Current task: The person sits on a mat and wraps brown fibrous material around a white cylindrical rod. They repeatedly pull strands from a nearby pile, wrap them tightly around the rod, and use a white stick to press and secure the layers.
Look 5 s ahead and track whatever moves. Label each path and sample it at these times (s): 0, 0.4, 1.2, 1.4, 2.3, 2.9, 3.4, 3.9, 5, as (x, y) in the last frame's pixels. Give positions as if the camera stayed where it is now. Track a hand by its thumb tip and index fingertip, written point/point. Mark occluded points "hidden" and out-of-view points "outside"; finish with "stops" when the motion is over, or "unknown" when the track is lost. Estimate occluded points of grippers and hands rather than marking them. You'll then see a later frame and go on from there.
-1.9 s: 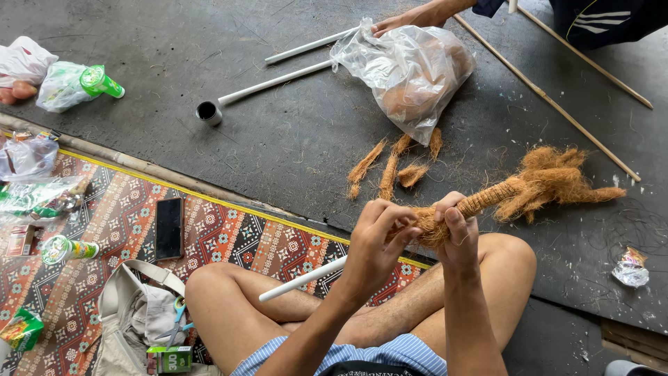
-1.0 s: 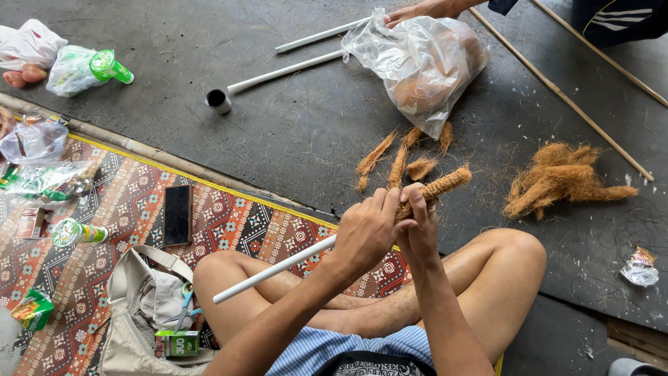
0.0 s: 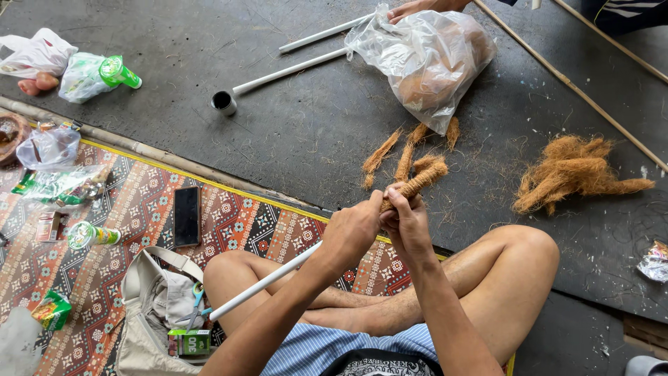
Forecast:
white rod wrapped with brown coconut fiber: (339, 234) (347, 223) (327, 285) (325, 285) (322, 275) (303, 262) (306, 288) (319, 299) (321, 276)
small cardboard thread spool: hidden (405, 191) (390, 240) (399, 243) (389, 216) (387, 252) (379, 254) (379, 244) hidden
left hand: (384, 209)/(377, 202) (370, 200)/(369, 204) (392, 278)/(376, 273) (387, 282)/(372, 275) (373, 265)/(357, 260) (370, 244)/(353, 237) (381, 272)/(373, 263) (387, 291)/(378, 275) (352, 253)/(357, 254)
right hand: (392, 189)/(387, 194) (405, 187)/(392, 181) (372, 254)/(401, 244) (372, 262)/(406, 249) (374, 213)/(377, 235) (378, 257)/(383, 251) (369, 263)/(374, 248) (369, 252)/(378, 241) (351, 233)/(357, 235)

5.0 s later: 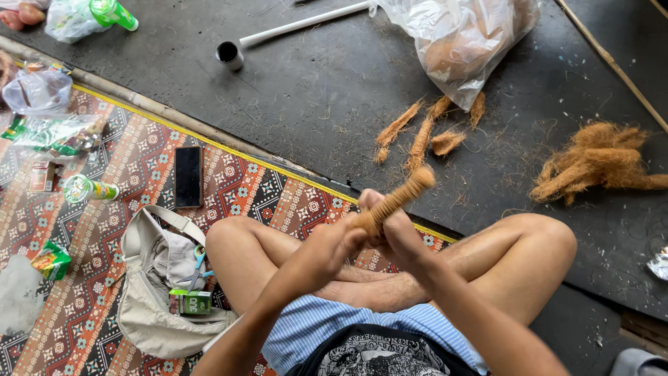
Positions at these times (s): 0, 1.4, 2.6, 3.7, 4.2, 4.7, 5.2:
white rod wrapped with brown coconut fiber: (327, 255) (319, 271) (340, 291) (324, 245) (321, 265) (334, 284) (344, 285)
small cardboard thread spool: hidden (362, 243) (378, 220) (407, 221) (394, 233) (395, 242) (409, 239)
left hand: (361, 234)/(365, 234) (379, 256)/(373, 254) (405, 291)/(389, 272) (369, 215)/(363, 212) (394, 254)/(382, 247) (400, 285)/(395, 270) (392, 292)/(393, 271)
right hand: (361, 211)/(366, 213) (359, 267)/(361, 244) (362, 241)/(377, 243) (388, 206)/(380, 220) (396, 241)/(362, 213) (400, 261)/(363, 260) (388, 268)/(367, 263)

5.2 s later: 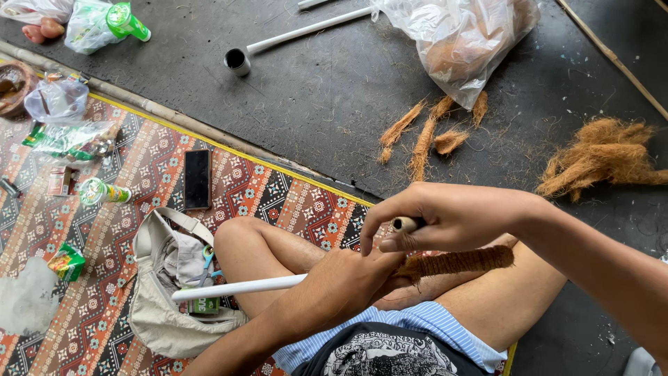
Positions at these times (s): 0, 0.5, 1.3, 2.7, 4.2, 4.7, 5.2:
white rod wrapped with brown coconut fiber: (344, 276) (345, 270) (349, 282) (324, 240) (332, 292) (333, 289) (317, 240)
small cardboard thread spool: (404, 223) (403, 218) (393, 218) (413, 221) (382, 234) (379, 228) (400, 214)
left hand: (391, 281)/(393, 261) (399, 273)/(392, 260) (406, 294)/(398, 265) (378, 212)/(363, 210) (403, 304)/(390, 275) (386, 289)/(377, 279) (367, 212)/(352, 209)
right hand: (384, 251)/(364, 249) (383, 254)/(366, 256) (378, 248)/(371, 250) (396, 212)/(393, 220) (357, 257)/(369, 247) (355, 242)/(370, 251) (392, 211)/(386, 222)

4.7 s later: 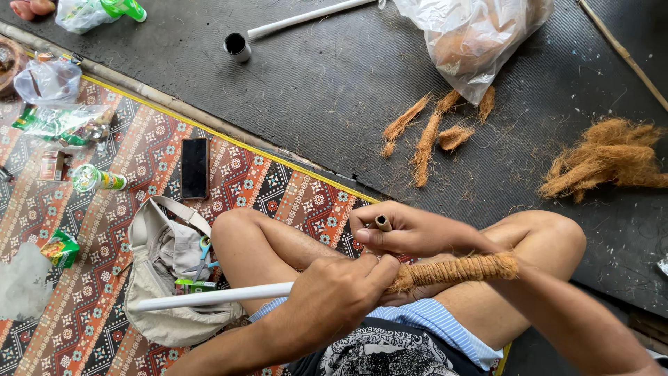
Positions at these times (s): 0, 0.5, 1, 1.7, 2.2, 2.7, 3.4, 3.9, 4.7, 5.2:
white rod wrapped with brown coconut fiber: (334, 285) (318, 233) (308, 250) (321, 266) (341, 287) (316, 247) (307, 250) (312, 257) (336, 274) (330, 246)
small cardboard thread spool: (383, 223) (404, 208) (389, 211) (379, 203) (373, 209) (378, 216) (383, 225) (382, 228) (379, 225) (383, 196)
left hand: (389, 287)/(380, 276) (370, 205)/(355, 202) (381, 232)/(369, 225) (392, 261)/(386, 244) (407, 301)/(383, 282) (376, 229)/(358, 221) (376, 233)/(362, 237) (384, 244)/(368, 251) (397, 277)/(391, 259) (384, 235)/(367, 222)
right hand: (358, 238)/(373, 246) (396, 204)/(389, 215) (373, 222)/(395, 215) (361, 221)/(387, 207) (355, 231)/(385, 220) (387, 209)/(385, 219) (384, 230)/(377, 213) (375, 239)/(363, 226) (365, 248)/(357, 236) (361, 200)/(358, 211)

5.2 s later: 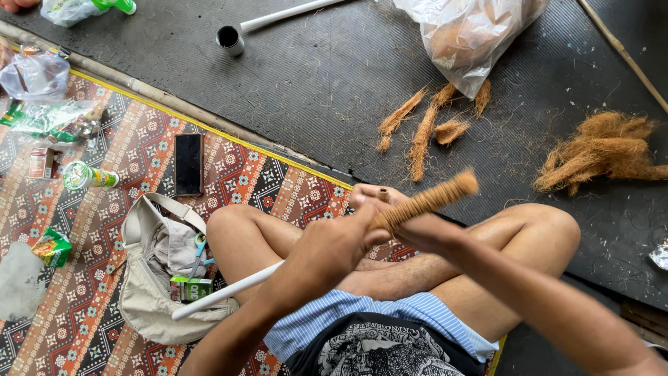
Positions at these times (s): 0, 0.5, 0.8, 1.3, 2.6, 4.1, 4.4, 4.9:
white rod wrapped with brown coconut fiber: (329, 247) (322, 238) (315, 246) (318, 268) (323, 241) (344, 266) (344, 257) (376, 264)
small cardboard thread spool: (383, 195) (396, 216) (390, 222) (379, 205) (389, 218) (381, 201) (392, 189) (425, 201)
left hand: (384, 235)/(367, 222) (371, 203)/(357, 205) (376, 223)/(368, 218) (397, 260)/(386, 251) (380, 221)/(371, 213) (384, 262)/(369, 254) (348, 203)/(366, 224) (364, 223)/(389, 231)
right hand: (361, 199)/(357, 211) (377, 208)/(378, 217) (378, 223)/(391, 216) (360, 220)/(377, 209) (378, 228)/(387, 221) (358, 202)/(361, 218) (379, 183)/(359, 187) (403, 202)/(400, 209)

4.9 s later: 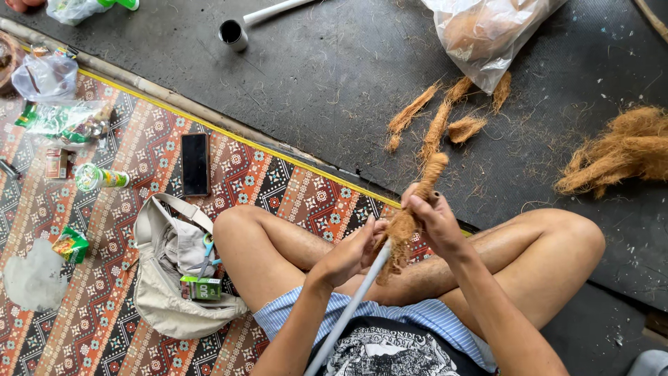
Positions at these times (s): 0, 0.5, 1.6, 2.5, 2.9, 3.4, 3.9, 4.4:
white rod wrapped with brown coconut fiber: (381, 261) (417, 276) (388, 271) (402, 269) (395, 269) (384, 261) (373, 268) (414, 284)
left hand: (370, 218)/(396, 226) (406, 287)/(425, 289) (376, 285)/(382, 256) (417, 328)/(419, 298) (403, 307)/(408, 295) (406, 321)/(404, 302) (387, 322)/(394, 303) (388, 271)/(389, 238)
right hand: (411, 198)/(407, 205) (465, 232)/(453, 235) (468, 238)/(445, 233) (461, 341)/(453, 314) (436, 334)/(432, 314) (425, 344)/(427, 326) (431, 349)/(414, 346) (426, 300)/(420, 285)

